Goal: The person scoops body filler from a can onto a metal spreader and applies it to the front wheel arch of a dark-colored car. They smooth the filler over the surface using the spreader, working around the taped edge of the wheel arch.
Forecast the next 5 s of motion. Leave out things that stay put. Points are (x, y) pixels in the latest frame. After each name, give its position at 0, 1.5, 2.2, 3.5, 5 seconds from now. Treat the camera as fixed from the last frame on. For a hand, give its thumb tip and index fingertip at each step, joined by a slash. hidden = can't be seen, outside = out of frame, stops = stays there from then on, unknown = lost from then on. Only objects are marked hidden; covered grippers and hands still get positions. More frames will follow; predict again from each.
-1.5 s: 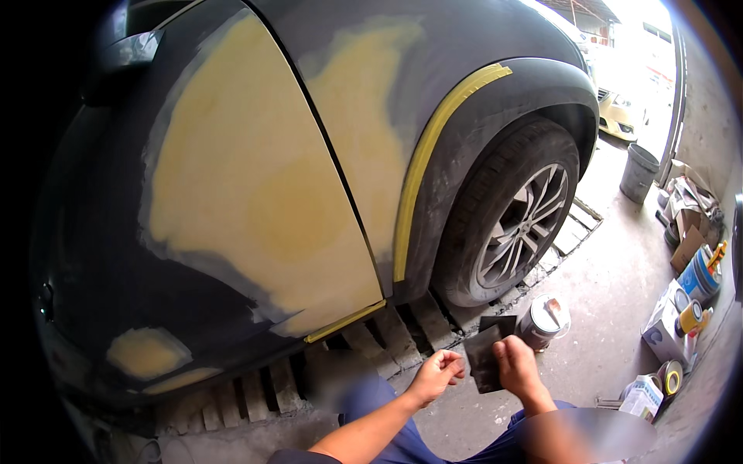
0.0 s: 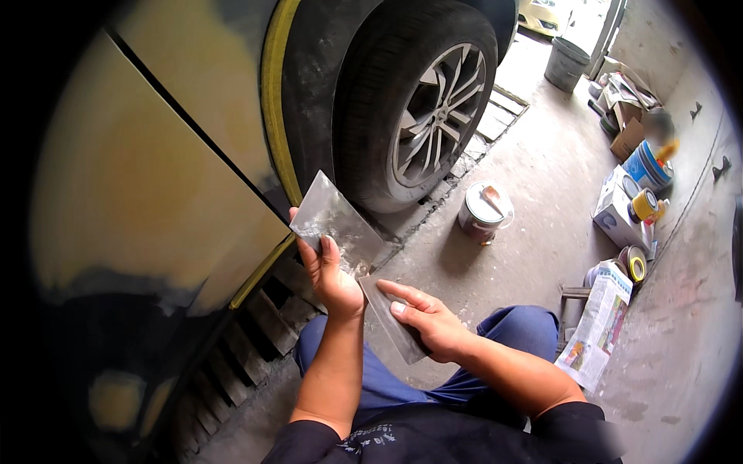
stained shiny metal spreader: (337, 224) (364, 247) (406, 304) (400, 305) (407, 266)
dark metal spreader: (392, 321) hidden (459, 242) (441, 285) (461, 250)
left hand: (325, 237)/(293, 208) (356, 247)/(349, 233) (402, 295)/(404, 282) (414, 260)/(411, 264) (402, 218)/(415, 231)
right hand: (392, 306)/(378, 284) (427, 279)/(405, 261) (465, 225)/(459, 238) (435, 290)/(450, 289) (467, 249)/(475, 243)

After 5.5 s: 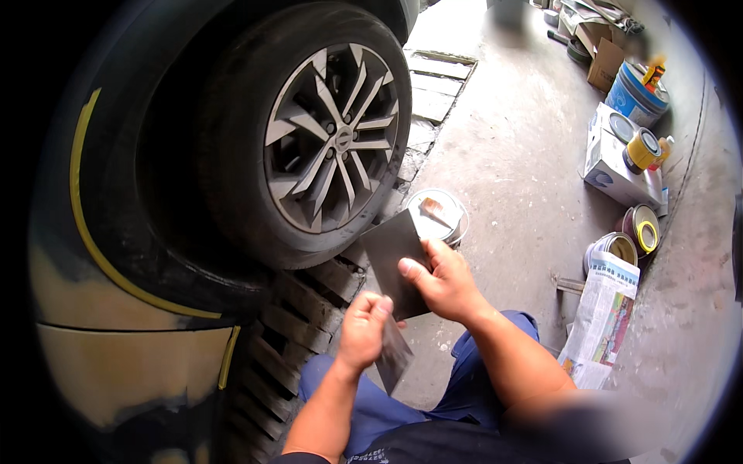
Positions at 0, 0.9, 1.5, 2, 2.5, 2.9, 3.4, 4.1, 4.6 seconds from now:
stained shiny metal spreader: (391, 351) (388, 304) (365, 228) (344, 215) (360, 235) (349, 211) (337, 241) (342, 222) (405, 229)
dark metal spreader: (396, 262) (352, 224) (298, 244) (309, 237) (307, 240) (319, 238) (297, 220) (316, 241) (324, 248)
left hand: (385, 302)/(388, 309) (343, 258)/(361, 267) (280, 256)/(290, 253) (311, 239)/(310, 223) (305, 245)/(304, 231) (324, 242)/(322, 227) (278, 243)/(311, 209) (282, 240)/(322, 211) (299, 238)/(347, 232)
right hand: (403, 264)/(411, 253) (382, 268)/(363, 237) (372, 233)/(369, 198) (349, 213)/(355, 182) (361, 236)/(369, 196) (356, 210)/(361, 168) (339, 228)/(323, 219) (353, 214)/(334, 199) (402, 225)/(380, 227)

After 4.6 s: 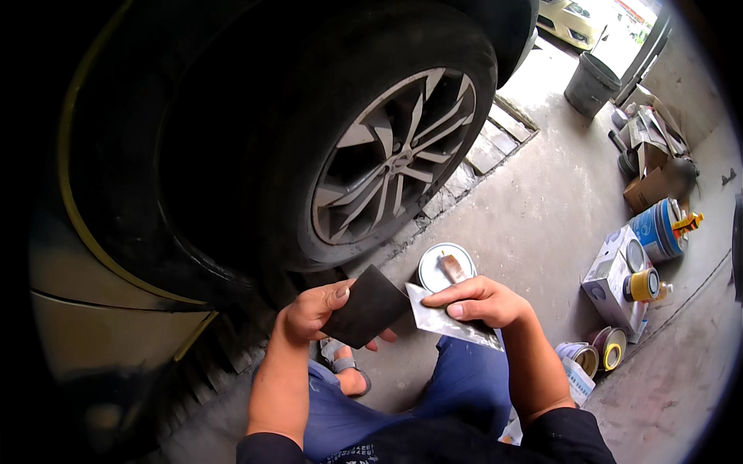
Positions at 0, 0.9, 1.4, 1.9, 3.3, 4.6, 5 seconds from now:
stained shiny metal spreader: (450, 318) (422, 281) (413, 311) (426, 307) (365, 296) (383, 307) (404, 289)
dark metal spreader: (366, 306) (322, 261) (359, 315) (366, 336) (333, 341) (353, 333) (360, 327)
small hardener tube: (450, 268) (450, 268) (450, 268) (450, 268) (489, 274) (480, 291) (480, 291)
round metal can lid: (447, 269) (447, 269) (447, 269) (447, 269) (447, 269) (504, 256) (516, 318)
left hand: (345, 289)/(391, 295) (311, 251)/(322, 242) (372, 264)/(374, 268) (391, 295)/(389, 298) (339, 288)/(336, 290) (365, 285)/(363, 290) (379, 281)/(371, 283)
right hand: (449, 314)/(425, 303) (429, 293)/(429, 289) (424, 314)/(424, 293) (435, 304)/(439, 294) (490, 276)/(494, 274) (515, 266)/(521, 267) (506, 331)/(512, 329)

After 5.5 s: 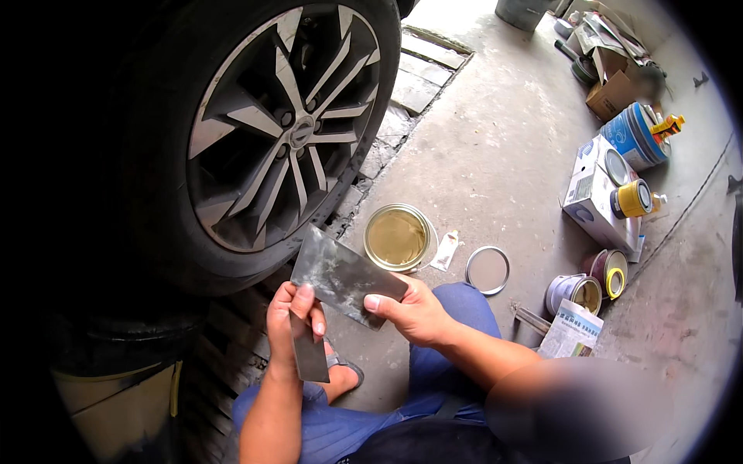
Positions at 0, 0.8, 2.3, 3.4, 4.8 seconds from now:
stained shiny metal spreader: (346, 278) (402, 231) hidden (411, 234) (372, 229)
dark metal spreader: (309, 346) (371, 274) (386, 305) (354, 287) (342, 296)
left hand: (305, 285)/(309, 296) (365, 247)/(358, 237) (382, 272)/(370, 262) (354, 268)/(356, 259) (322, 279)/(325, 252)
right hand: (368, 302)/(357, 286) (401, 237)/(409, 233) (389, 249)/(392, 249) (448, 253)/(431, 237) (425, 239)/(387, 232)

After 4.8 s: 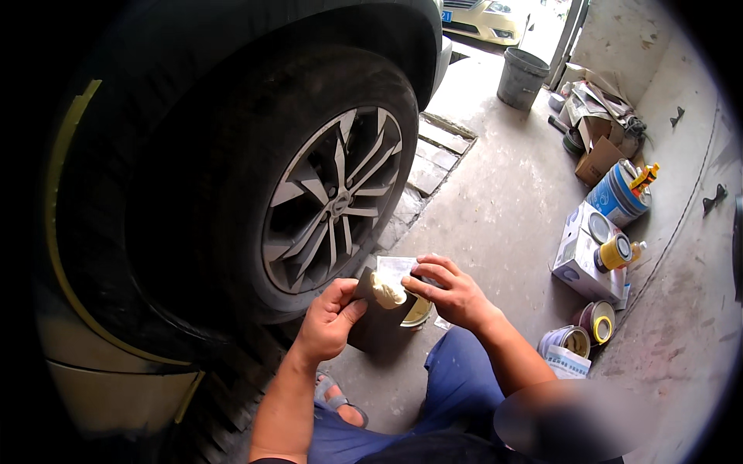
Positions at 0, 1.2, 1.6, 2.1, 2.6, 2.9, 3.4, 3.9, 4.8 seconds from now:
stained shiny metal spreader: (397, 276) (410, 293) (393, 302) (420, 286) (366, 301) (356, 322) (372, 344) (404, 291) (383, 334)
dark metal spreader: (375, 317) (378, 296) (356, 316) (321, 309) (328, 340) (348, 288) (329, 294) (311, 314) (332, 321)
left hand: (363, 304)/(367, 286) (375, 310)/(384, 287) (351, 316)/(362, 294) (317, 302)/(348, 273) (337, 299)/(366, 299) (333, 301)/(361, 300) (321, 285)/(344, 267) (312, 299)/(346, 265) (319, 308)/(344, 269)
right hand: (433, 286)/(409, 277) (419, 285)/(416, 273) (426, 317)/(407, 314) (434, 286)/(432, 257) (376, 295)/(376, 272) (374, 316)/(372, 296) (380, 339)/(373, 322) (417, 284)/(416, 269) (417, 335)/(409, 330)

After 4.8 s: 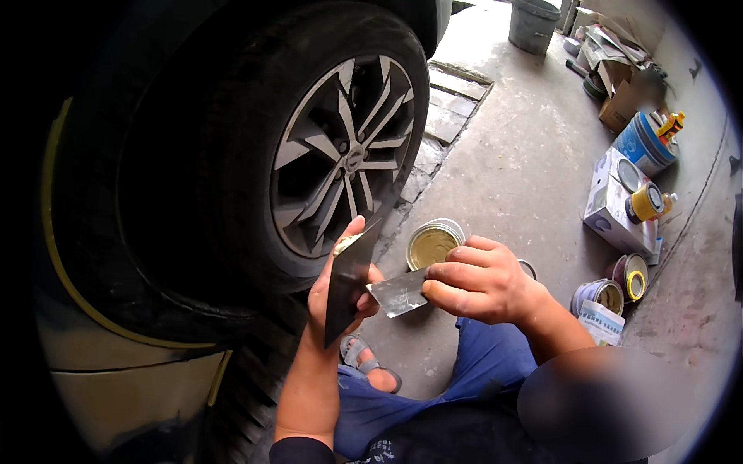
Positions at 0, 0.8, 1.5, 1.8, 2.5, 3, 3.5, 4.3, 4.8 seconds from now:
stained shiny metal spreader: (403, 292) (443, 235) (411, 254) (433, 310) (429, 255) (414, 258) (447, 216) (420, 243) (430, 257)
dark metal spreader: (348, 282) (380, 249) (349, 249) (380, 248) (378, 250) (372, 273) (368, 242) (355, 238) (381, 258)
left hand: (331, 269)/(358, 224) (369, 259)/(356, 234) (347, 266)/(324, 243) (369, 258)/(360, 230) (386, 277)/(381, 239) (368, 270)/(375, 245) (359, 250)/(355, 228) (350, 252)/(340, 231) (371, 261)/(366, 239)
right hand: (441, 291)/(430, 287) (447, 262)/(442, 231) (437, 264)/(428, 235) (435, 292)/(435, 288) (439, 258)/(443, 236) (468, 271)/(433, 260) (462, 229)/(444, 198) (435, 264)/(427, 233) (432, 250)/(418, 239)

